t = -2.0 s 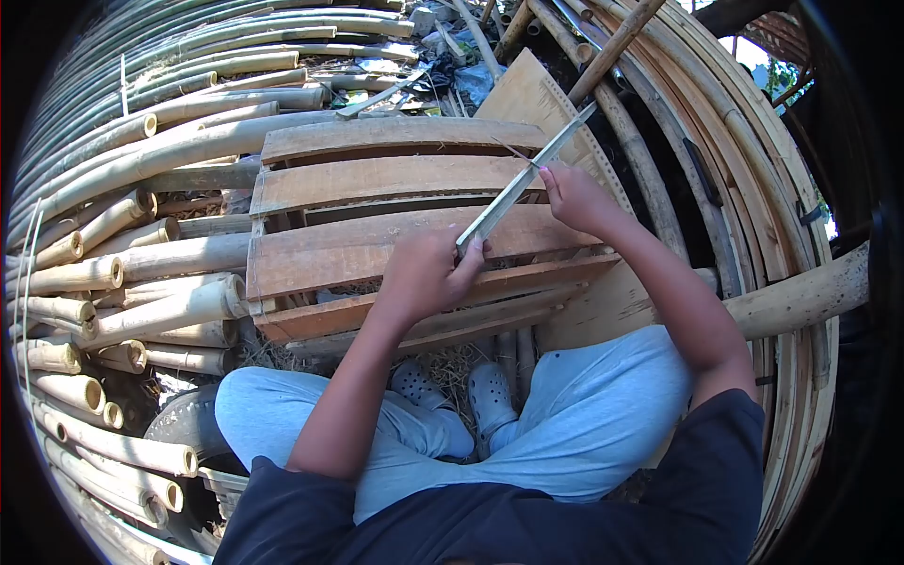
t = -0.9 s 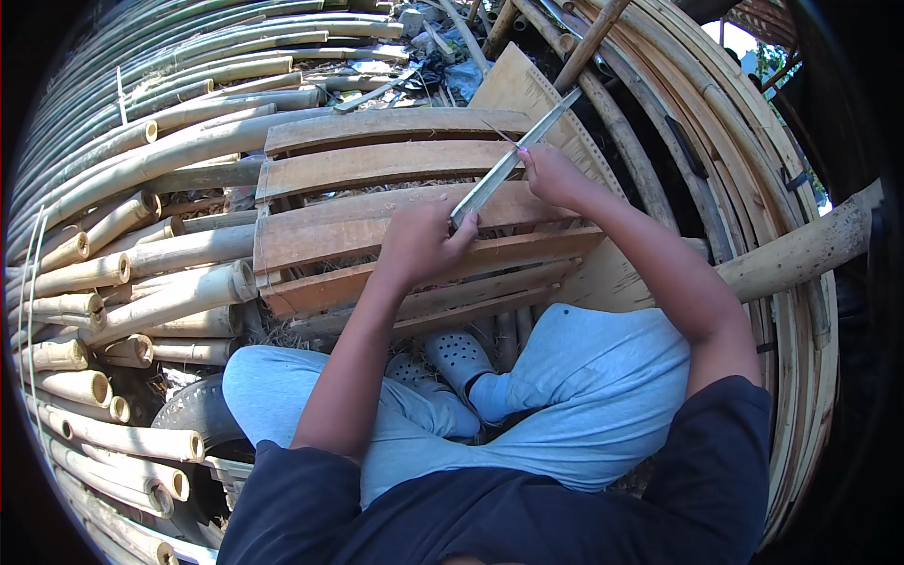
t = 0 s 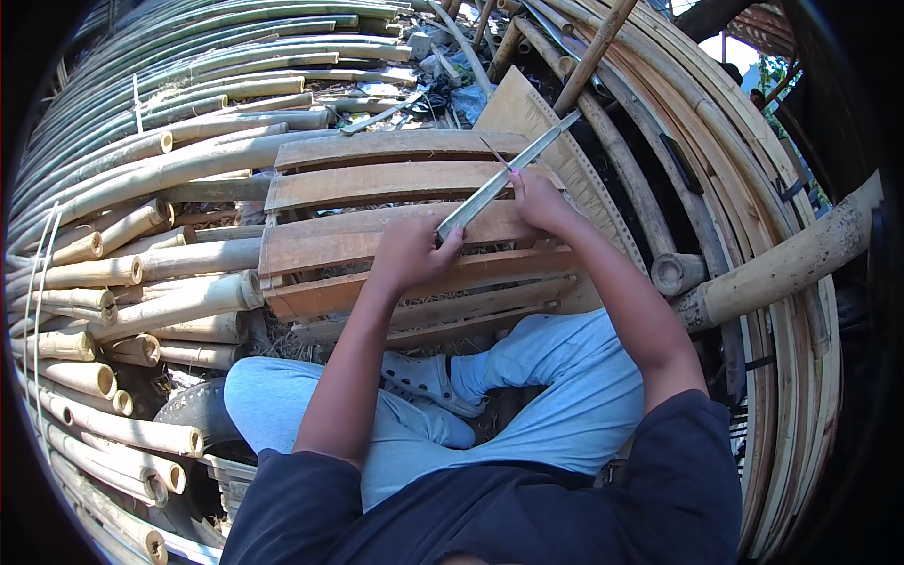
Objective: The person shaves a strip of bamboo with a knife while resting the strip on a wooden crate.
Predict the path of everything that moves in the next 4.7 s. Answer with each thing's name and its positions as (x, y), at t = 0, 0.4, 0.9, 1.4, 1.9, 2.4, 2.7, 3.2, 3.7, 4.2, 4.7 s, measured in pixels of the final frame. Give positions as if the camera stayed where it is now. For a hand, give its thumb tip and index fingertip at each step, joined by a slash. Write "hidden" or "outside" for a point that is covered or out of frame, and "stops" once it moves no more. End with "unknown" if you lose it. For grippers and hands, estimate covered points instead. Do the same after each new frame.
long flat bamboo strip: (504, 175) (502, 175) (497, 183) (499, 199) (501, 197) (500, 184) (489, 181) (485, 189) (494, 195) (511, 169) (503, 175)
small knife with pink handle: (508, 169) (495, 194) (510, 192) (497, 203) (482, 211) (490, 187) (479, 179) (476, 181) (480, 198) (543, 150) (495, 173)
left hand: (460, 228)/(449, 235) (453, 231)/(452, 232) (450, 229)/(457, 226) (443, 265)/(460, 232) (445, 263)/(456, 234) (445, 245)/(454, 222) (438, 230)/(444, 219) (438, 241)/(439, 231) (431, 257)/(446, 232) (446, 225)/(443, 230) (445, 233)/(453, 221)
right hand: (512, 176)/(517, 184) (512, 195)/(520, 203) (517, 197)/(525, 209) (508, 209)/(518, 213) (497, 217)/(509, 220) (501, 194)/(511, 204) (491, 184)/(502, 193) (484, 185)/(498, 199) (496, 204)/(507, 214) (556, 152)/(557, 159) (500, 179)/(515, 184)

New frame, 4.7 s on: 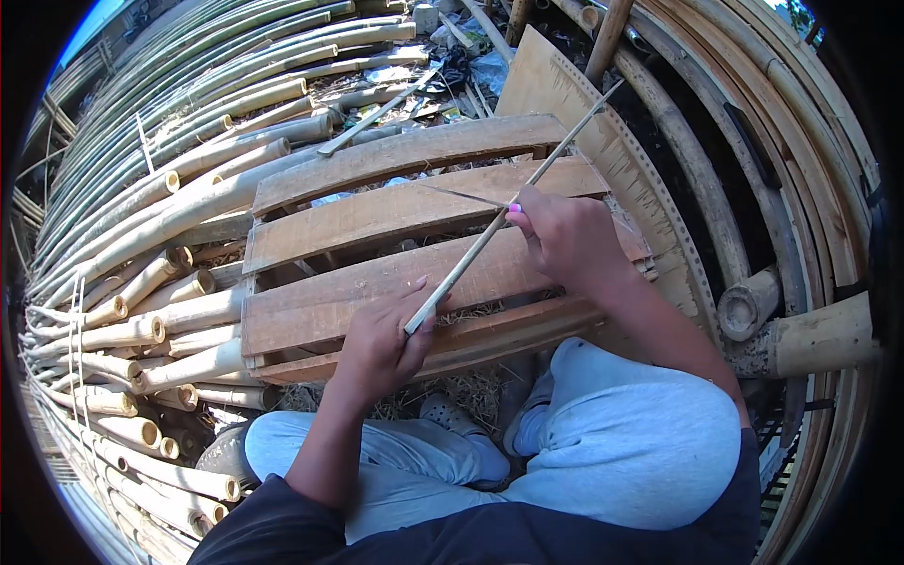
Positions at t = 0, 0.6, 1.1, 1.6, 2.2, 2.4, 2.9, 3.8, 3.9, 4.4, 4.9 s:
long flat bamboo strip: (507, 210) (502, 209) (502, 211) (500, 213) (494, 199) (486, 194) (493, 203) (504, 210) (490, 208) stops
small knife with pink handle: (499, 205) (548, 168) (520, 171) (573, 131) (515, 182) (498, 184) (515, 167) (561, 131) (538, 146) (552, 139) (571, 124)
left hand: (428, 312)/(440, 291) (420, 320)/(431, 306) (423, 324)/(435, 308) (417, 322)/(432, 306) (395, 303)/(421, 289) (388, 291)/(396, 304) (408, 309)/(412, 298) (426, 321)/(431, 300) (413, 319)/(415, 300) (416, 320)/(419, 298) (410, 321)/(412, 300)
right hand: (505, 215)/(530, 216) (556, 178)/(574, 186) (531, 178)/(550, 184) (578, 142)/(589, 152) (527, 189)/(541, 193) (511, 192)/(533, 195) (528, 174)/(545, 178) (566, 132)/(580, 140) (550, 147)/(566, 155) (560, 139)/(574, 145) (578, 125)/(591, 133)

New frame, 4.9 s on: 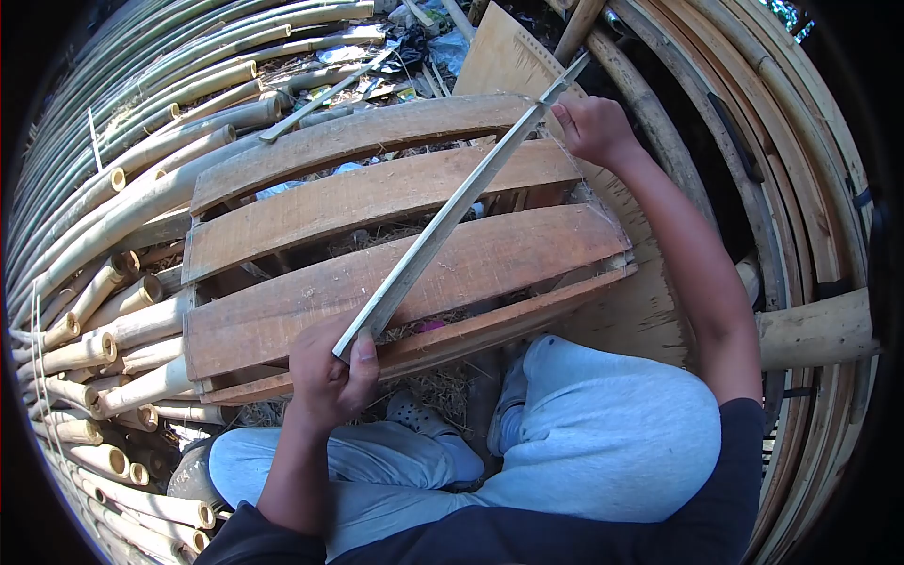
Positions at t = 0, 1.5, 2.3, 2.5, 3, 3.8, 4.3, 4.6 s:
long flat bamboo strip: (460, 201) (443, 208) (456, 210) (454, 208) stops
small knife with pink handle: (545, 105) (447, 218) (516, 133) (477, 176) (441, 226) (492, 154) (487, 159) (504, 139)
right hand: (554, 106)/(567, 115) (468, 209)/(493, 212) (515, 153)/(538, 158) (490, 202)/(508, 200) (472, 225)/(493, 223) (505, 163)/(522, 167) (496, 191)/(512, 192) (511, 161)/(529, 163)

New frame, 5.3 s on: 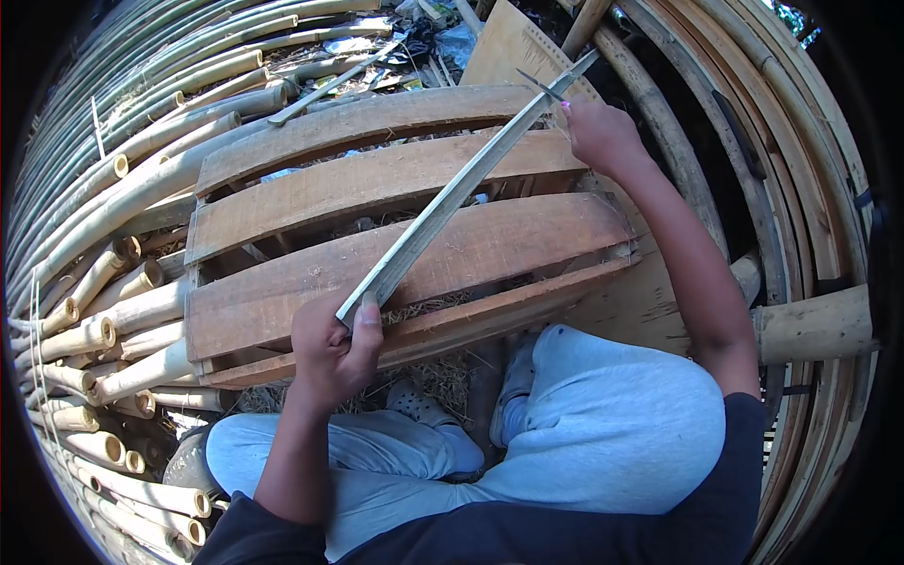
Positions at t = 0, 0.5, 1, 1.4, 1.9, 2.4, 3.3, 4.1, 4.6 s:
small knife with pink handle: (557, 97) (474, 156) (470, 156) (448, 193) (438, 182) (492, 137) (454, 187) (499, 148) (511, 120)
right hand: (558, 113)/(571, 120) (493, 168)/(510, 174) (487, 168)/(510, 175) (468, 203)/(487, 207) (456, 199)/(481, 201) (503, 146)/(522, 158) (473, 198)/(494, 200) (512, 149)/(528, 157) (516, 124)/(534, 135)

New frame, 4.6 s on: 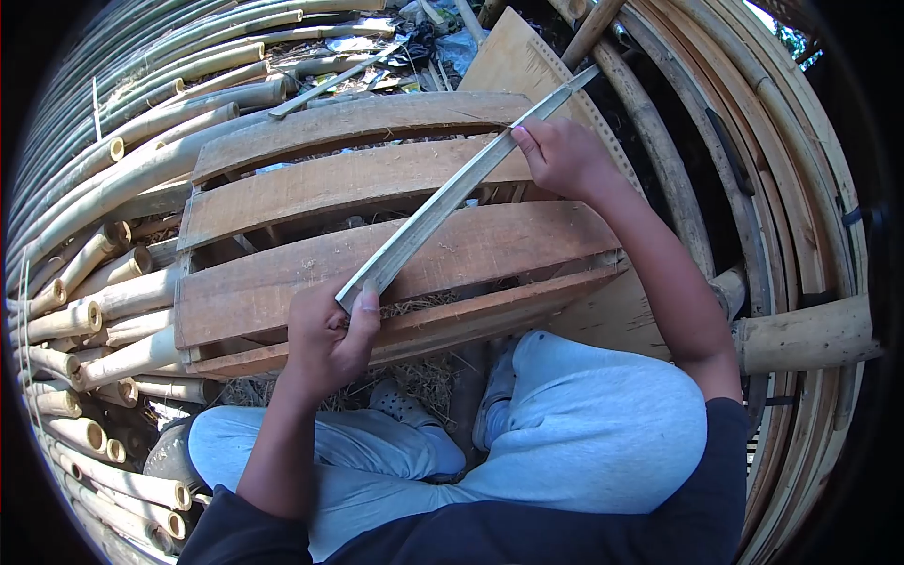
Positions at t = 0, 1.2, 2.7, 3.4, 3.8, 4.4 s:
small knife with pink handle: (508, 127) (474, 150) (531, 112) (540, 119) (537, 111) (573, 95)
left hand: (373, 293)/(370, 298) (352, 286)/(359, 280) (349, 285)/(350, 301) (359, 298)/(361, 278) (350, 299)/(355, 280) (360, 300)/(363, 273)
right hand: (513, 131)/(530, 143) (503, 144)/(524, 152) (535, 127)/(548, 129) (554, 130)/(562, 129) (540, 138)/(549, 138) (583, 111)/(589, 111)

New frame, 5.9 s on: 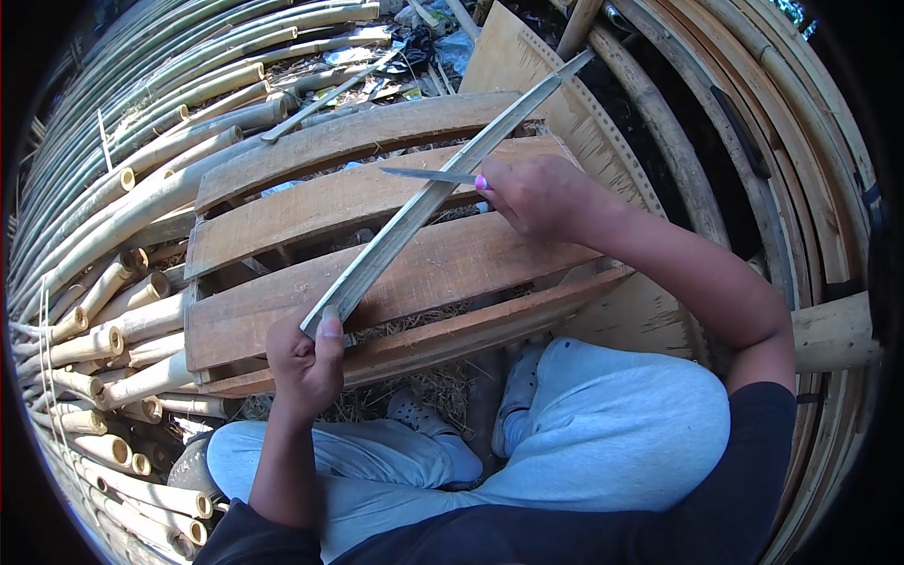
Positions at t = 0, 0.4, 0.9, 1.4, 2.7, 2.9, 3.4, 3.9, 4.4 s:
small knife with pink handle: (465, 179) (479, 146) (526, 107) (464, 177) (502, 128) (527, 115) (469, 165) (493, 133) (508, 123)
left hand: (331, 312)/(342, 295) (351, 315)/(355, 306) (351, 319)/(354, 305) (337, 313)/(343, 313) (343, 323)/(348, 299) (352, 321)/(356, 303) (332, 317)/(346, 311) stops
right hand: (483, 191)/(498, 185) (494, 167)/(507, 162) (535, 120)/(547, 123) (484, 187)/(497, 181) (521, 134)/(535, 134) (530, 121)/(541, 122) (494, 160)/(506, 158) (510, 140)/(522, 140) (519, 136)/(531, 138)

